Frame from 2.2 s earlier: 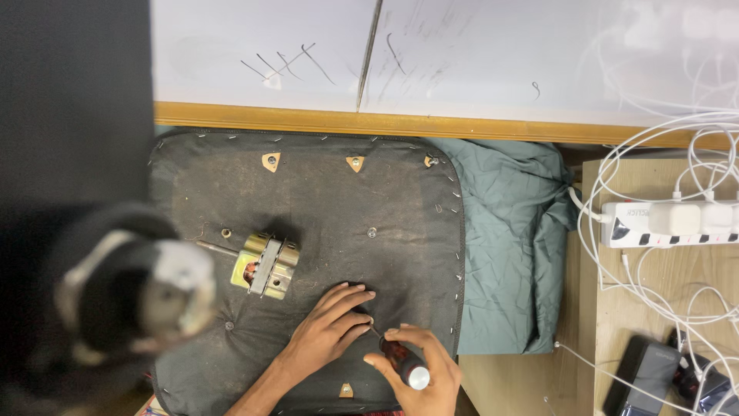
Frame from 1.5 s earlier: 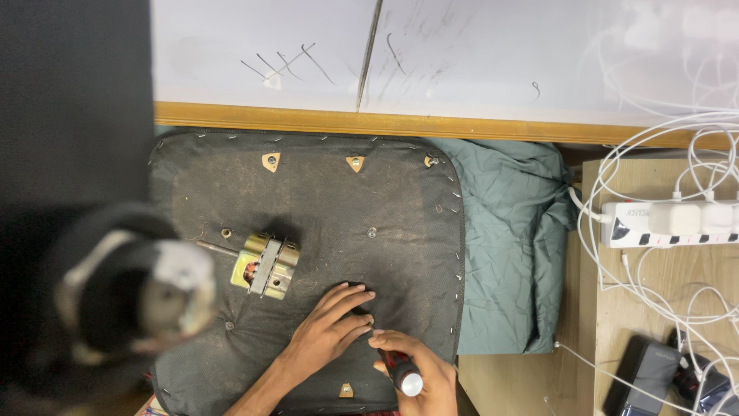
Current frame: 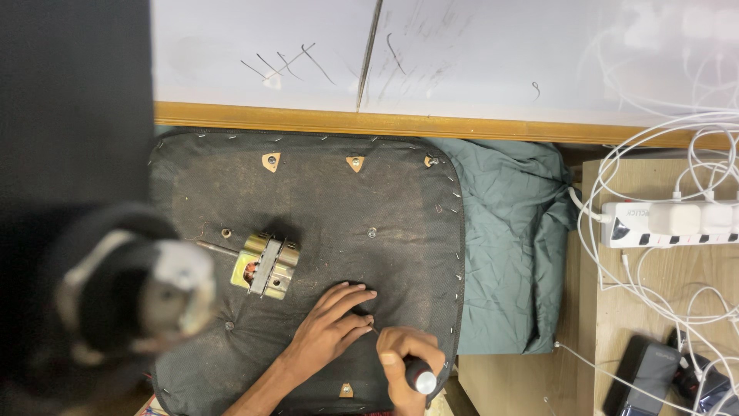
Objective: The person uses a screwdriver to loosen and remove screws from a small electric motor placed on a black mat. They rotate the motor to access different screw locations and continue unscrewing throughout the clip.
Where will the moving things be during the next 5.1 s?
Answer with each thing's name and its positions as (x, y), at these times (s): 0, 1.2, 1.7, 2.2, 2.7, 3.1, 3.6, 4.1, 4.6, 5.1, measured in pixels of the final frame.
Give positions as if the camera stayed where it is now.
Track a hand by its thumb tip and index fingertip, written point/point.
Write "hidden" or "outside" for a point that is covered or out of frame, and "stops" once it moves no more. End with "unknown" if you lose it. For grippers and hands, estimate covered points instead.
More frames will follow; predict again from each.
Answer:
red and black screwdriver: (416, 372) (378, 370) (401, 373) (408, 362) (399, 356) (403, 351) (399, 356) (396, 349) stops
right hand: (381, 355)/(396, 367) (351, 362)/(374, 340) (363, 369)/(385, 346) (374, 360)/(393, 339) (365, 351)/(389, 330) (370, 350)/(393, 324) (365, 356)/(386, 328) (373, 352)/(389, 322) stops

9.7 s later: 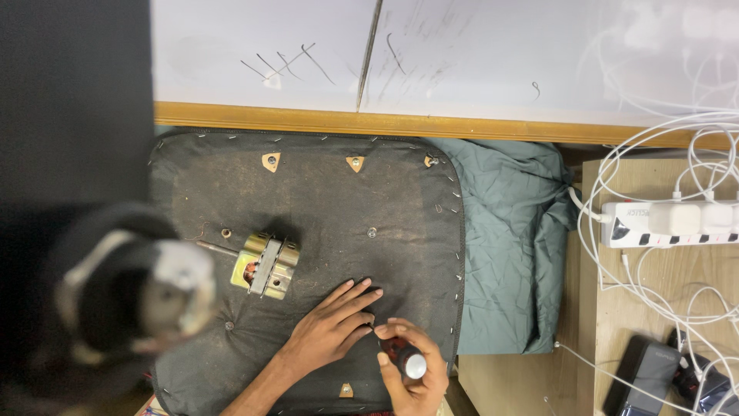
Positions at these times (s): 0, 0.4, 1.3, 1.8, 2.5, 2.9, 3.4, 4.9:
right hand: (379, 355)/(398, 331) (375, 358)/(394, 330) (373, 362)/(391, 339) (374, 356)/(382, 339) (379, 362)/(388, 339) (375, 364)/(385, 340) (378, 362)/(384, 337) (378, 348)/(406, 328)

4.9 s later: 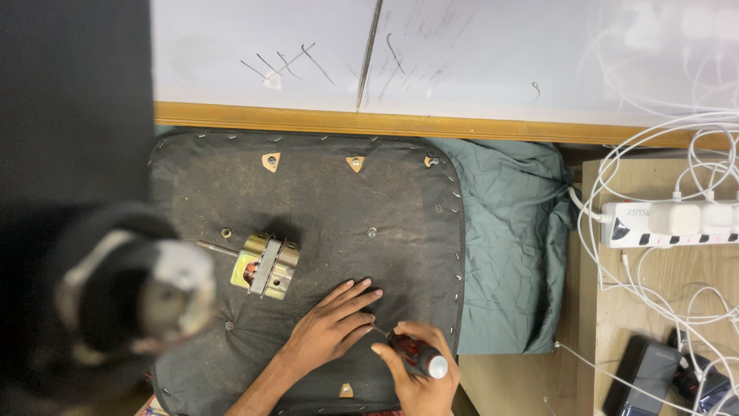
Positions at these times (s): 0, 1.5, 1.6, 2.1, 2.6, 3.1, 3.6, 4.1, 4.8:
red and black screwdriver: (413, 351) (404, 339) (399, 349) (403, 352) (401, 350) (395, 358) (392, 355) (411, 352) (413, 332)
left hand: (371, 333)/(372, 322) (371, 331)/(370, 320) (370, 330)/(371, 319) (370, 332)/(369, 321) (369, 332)/(371, 319) (370, 333)/(369, 322) (368, 333)/(369, 322) (370, 332)/(369, 321) (276, 326)/(214, 317)
right hand: (378, 348)/(406, 327) (376, 347)/(393, 318) (371, 348)/(383, 323) (372, 343)/(397, 322) (370, 357)/(388, 331) (370, 354)/(381, 330) (367, 348)/(389, 328) (373, 349)/(393, 327) (406, 347)/(413, 324)

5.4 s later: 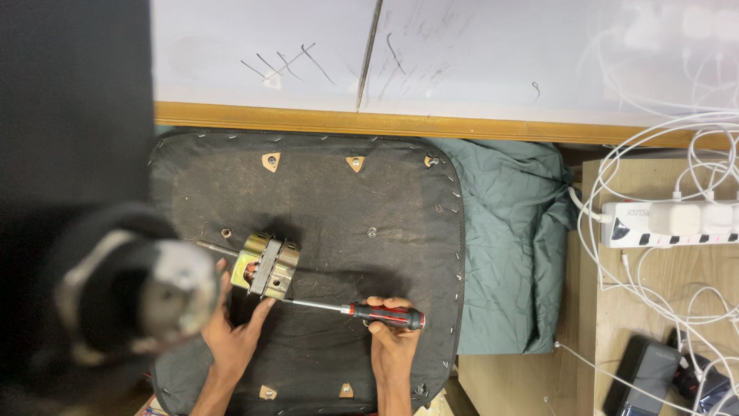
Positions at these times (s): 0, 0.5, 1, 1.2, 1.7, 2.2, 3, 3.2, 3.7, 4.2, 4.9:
red and black screwdriver: (365, 312) (352, 311) (348, 303) (349, 302) (352, 297) (352, 301) (352, 305) (352, 309) (352, 308) (352, 306) (352, 300)
left hand: (271, 300)/(225, 269) (274, 296)/(230, 271) (261, 301)/(240, 291) (263, 301)/(247, 292) (269, 302)/(254, 297) (270, 302)/(253, 295) stops
right hand: (370, 324)/(387, 303) (354, 325)/(371, 304) (354, 310)/(368, 292) (362, 307)/(366, 291) (368, 308)/(372, 287) (364, 316)/(375, 283) (359, 325)/(375, 296) (357, 315)/(375, 298) (355, 313)/(373, 299) (357, 310)/(372, 293) (364, 319)/(377, 289)

